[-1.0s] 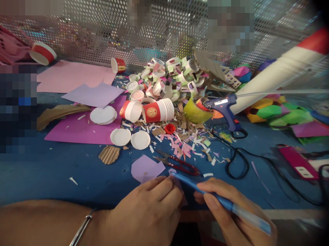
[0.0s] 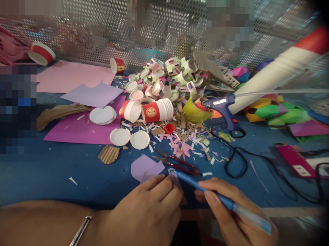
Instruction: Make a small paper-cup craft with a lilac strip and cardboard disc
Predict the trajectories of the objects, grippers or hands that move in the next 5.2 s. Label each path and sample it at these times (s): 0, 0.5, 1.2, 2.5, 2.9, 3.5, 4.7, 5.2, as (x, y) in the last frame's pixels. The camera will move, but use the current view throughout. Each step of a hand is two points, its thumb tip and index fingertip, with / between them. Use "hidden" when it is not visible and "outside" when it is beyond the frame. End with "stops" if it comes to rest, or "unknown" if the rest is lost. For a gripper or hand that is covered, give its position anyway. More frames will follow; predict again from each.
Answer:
blue pen: (221, 199) (230, 206) (228, 206) (207, 166) (198, 166) stops
dark blue hot glue gun: (223, 105) (223, 105) (223, 105) (223, 105) (223, 105) (223, 105) (267, 104) (268, 103)
left hand: (182, 217)/(177, 207) (182, 215)/(178, 206) (182, 216)/(178, 205) (178, 206)/(181, 197) (162, 164)/(154, 157) (156, 152)/(150, 153) (111, 154)/(99, 146) unknown
right hand: (209, 194)/(201, 186) (213, 197)/(206, 189) (213, 198)/(205, 190) (203, 171)/(199, 154) (182, 196)/(177, 182) (205, 171)/(200, 164) (239, 112)/(245, 113) (239, 113)/(243, 115)

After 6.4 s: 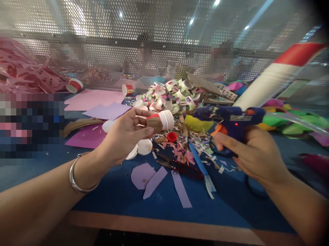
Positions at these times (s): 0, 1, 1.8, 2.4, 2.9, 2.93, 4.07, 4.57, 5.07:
dark blue hot glue gun: (231, 119) (213, 136) (213, 139) (215, 138) (216, 140) (216, 140) (210, 142) (211, 142) (220, 136)
brown cardboard disc: (154, 125) (161, 139) (160, 141) (160, 137) (163, 139) (162, 139) (162, 140) (161, 139) (164, 141)
left hand: (155, 130)/(152, 117) (164, 141)/(157, 134) (167, 141)/(157, 137) (166, 141)/(157, 138) (168, 143)/(164, 139) (168, 143)/(164, 139) (167, 146)/(163, 141) (165, 146)/(164, 141) (164, 148)/(160, 144)
right hand: (213, 134)/(220, 142) (203, 146)/(204, 152) (206, 147)/(202, 147) (207, 146)/(216, 159) (204, 147)/(206, 152) (204, 148)/(204, 150) (206, 150)/(203, 152) (208, 150)/(206, 155) (210, 145)/(213, 153)

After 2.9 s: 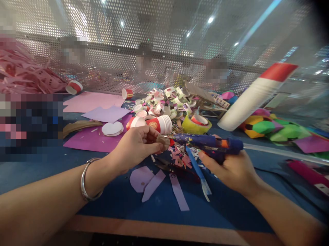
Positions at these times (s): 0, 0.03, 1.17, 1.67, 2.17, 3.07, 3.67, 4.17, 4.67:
dark blue hot glue gun: (212, 144) (212, 144) (206, 147) (207, 147) (217, 141) (222, 118) (215, 121) (212, 126) (212, 126)
brown cardboard disc: (163, 142) (163, 142) (162, 143) (162, 142) (164, 144) (160, 136) (158, 137) stops
left hand: (167, 147)/(163, 142) (167, 147)/(164, 142) (167, 150)/(163, 145) (165, 149)/(163, 145) (163, 151)/(159, 147) (161, 140)/(155, 131) (158, 139)/(154, 132) stops
right hand: (201, 151)/(202, 156) (200, 152)/(201, 154) (203, 154)/(200, 156) (204, 154)/(203, 159) (206, 149)/(209, 157) (216, 126)/(220, 123) (216, 127)/(219, 124) (223, 143)/(224, 137) (159, 189)/(151, 183)

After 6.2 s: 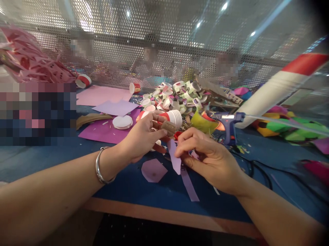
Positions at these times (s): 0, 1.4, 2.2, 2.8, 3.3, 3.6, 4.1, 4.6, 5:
brown cardboard disc: (168, 129) (173, 126) (170, 135) (169, 137) (170, 138) (170, 140) (171, 141) (176, 141) (176, 135)
lilac paper strip with pointed end: (175, 156) (179, 139) (192, 141) (192, 144) (195, 145) (196, 148) (196, 149) (201, 148) (204, 142)
left hand: (170, 132)/(168, 123) (171, 130)/(168, 124) (176, 143)/(178, 139) (174, 148)/(177, 142) (172, 147)/(177, 145) (169, 150)/(176, 150) (170, 150)/(169, 150) (178, 147)/(171, 153) (178, 137)/(176, 133)
right hand: (181, 155)/(177, 158) (174, 144)/(181, 140) (181, 138)/(183, 138) (178, 139)/(181, 139) (179, 140)/(182, 140) (180, 142)/(182, 141) (182, 141)/(183, 143) (186, 139)/(188, 140) (189, 135)/(193, 137)

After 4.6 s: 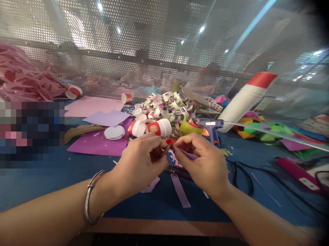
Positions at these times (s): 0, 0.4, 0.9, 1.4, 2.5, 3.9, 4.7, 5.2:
brown cardboard disc: (164, 149) (165, 143) (165, 144) (166, 144) (172, 150) (168, 145) stops
lilac paper strip with pointed end: (188, 154) (190, 148) (186, 150) (187, 151) (186, 156) (175, 151) (168, 140) hidden
left hand: (167, 154)/(161, 161) (167, 146)/(166, 142) (166, 150)/(166, 147) (167, 151)/(168, 149) (174, 159)/(181, 159) (172, 152)/(168, 154) (163, 143)/(158, 142) (158, 144)/(168, 143)
right hand: (174, 146)/(176, 147) (176, 143)/(180, 144) (172, 146)/(174, 147) (172, 147)/(177, 147) (172, 154)/(177, 145) (170, 152)/(174, 154) (184, 137)/(182, 140) (178, 139)/(177, 141)

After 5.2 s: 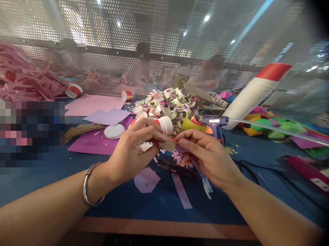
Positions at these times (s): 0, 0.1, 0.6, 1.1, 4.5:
brown cardboard disc: (168, 144) (168, 143) (166, 143) (154, 132) (158, 135)
left hand: (158, 144)/(168, 143) (158, 144)/(168, 143) (168, 138)/(169, 141) (159, 133)/(158, 139) (158, 138)/(160, 135)

